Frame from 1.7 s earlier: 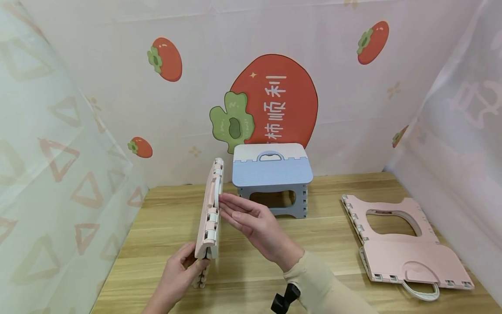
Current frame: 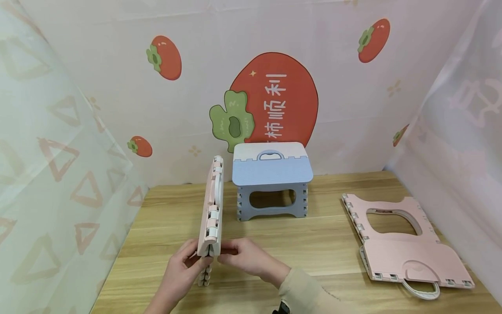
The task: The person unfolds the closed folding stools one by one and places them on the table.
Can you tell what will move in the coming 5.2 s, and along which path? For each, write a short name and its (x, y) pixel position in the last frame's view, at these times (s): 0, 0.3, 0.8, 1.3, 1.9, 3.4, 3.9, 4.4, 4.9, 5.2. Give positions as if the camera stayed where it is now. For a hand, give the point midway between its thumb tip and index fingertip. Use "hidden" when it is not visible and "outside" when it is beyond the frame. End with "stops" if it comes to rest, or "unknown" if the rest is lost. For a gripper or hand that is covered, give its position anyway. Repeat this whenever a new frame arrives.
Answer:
pink and white folding stool: (211, 218) (211, 218) (211, 218) (214, 218) (212, 218) (202, 218) (195, 220) stops
left hand: (207, 249) (207, 248) (207, 249) (209, 249) (207, 252) (194, 256) (186, 257) (184, 257) stops

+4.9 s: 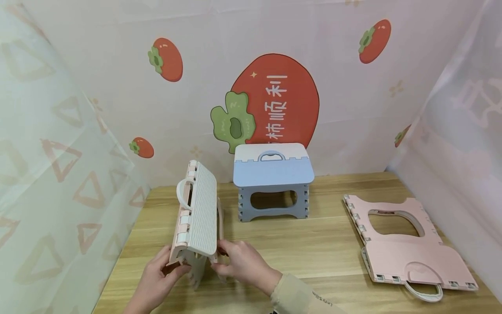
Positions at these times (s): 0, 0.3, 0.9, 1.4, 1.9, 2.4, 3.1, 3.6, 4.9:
left hand: (184, 257) (182, 258) (179, 257) (176, 257) (173, 257) (172, 257) (169, 256) (166, 256) (163, 257)

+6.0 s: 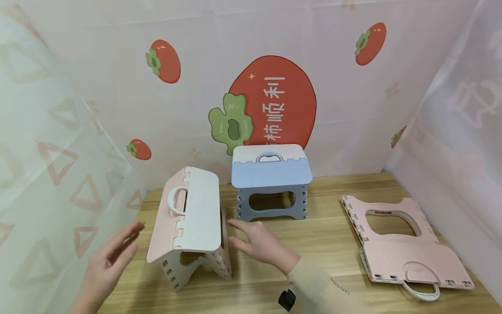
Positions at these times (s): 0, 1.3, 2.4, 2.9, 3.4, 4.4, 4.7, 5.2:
left hand: (135, 235) (163, 221) (163, 224) (166, 227) (169, 227) (167, 210) (176, 215) (203, 255)
right hand: (223, 231) (197, 226) unknown

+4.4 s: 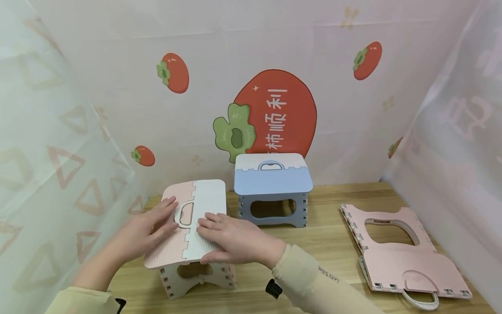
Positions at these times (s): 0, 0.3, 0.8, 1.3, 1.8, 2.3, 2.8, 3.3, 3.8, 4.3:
pink and white folding stool: (189, 232) (189, 232) (189, 232) (186, 230) (180, 231) (177, 229) (178, 226) (179, 222) (181, 214) (183, 208)
left hand: (172, 215) (181, 219) (207, 258) (202, 259) (189, 257) (177, 251) (167, 249) (160, 243) (152, 229) (149, 220)
right hand: (194, 246) (201, 234) (220, 214) (214, 216) (208, 220) (204, 229) (207, 225) (209, 222) stops

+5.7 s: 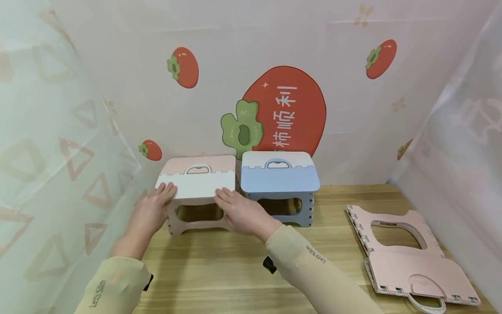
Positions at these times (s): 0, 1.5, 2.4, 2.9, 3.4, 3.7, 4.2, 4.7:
left hand: (165, 196) (170, 187) (173, 188) (180, 196) (195, 215) (211, 228) (232, 245) (251, 257)
right hand: (215, 206) (217, 201) (218, 205) (233, 226) (272, 241) (295, 241) (343, 240) (386, 248)

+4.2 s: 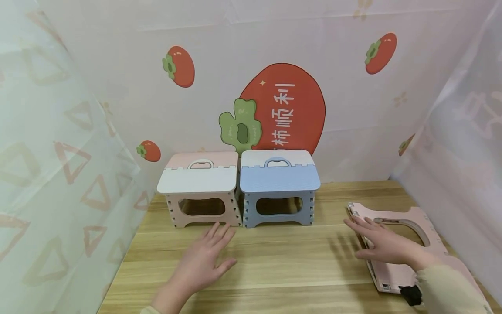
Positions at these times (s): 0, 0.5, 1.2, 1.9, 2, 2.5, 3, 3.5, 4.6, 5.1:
pink folding stool: (413, 252) (413, 252) (410, 255) (400, 255) (398, 255) (393, 260) (389, 264) (387, 267) (383, 270) (382, 269)
left hand: (231, 246) (251, 258) (275, 275) (295, 287) (298, 289) (313, 299) (330, 308) (345, 311) stops
right hand: (344, 239) (388, 246) (393, 255) (377, 258) (375, 262) (370, 264) (367, 263) (362, 264) (372, 258) (402, 281)

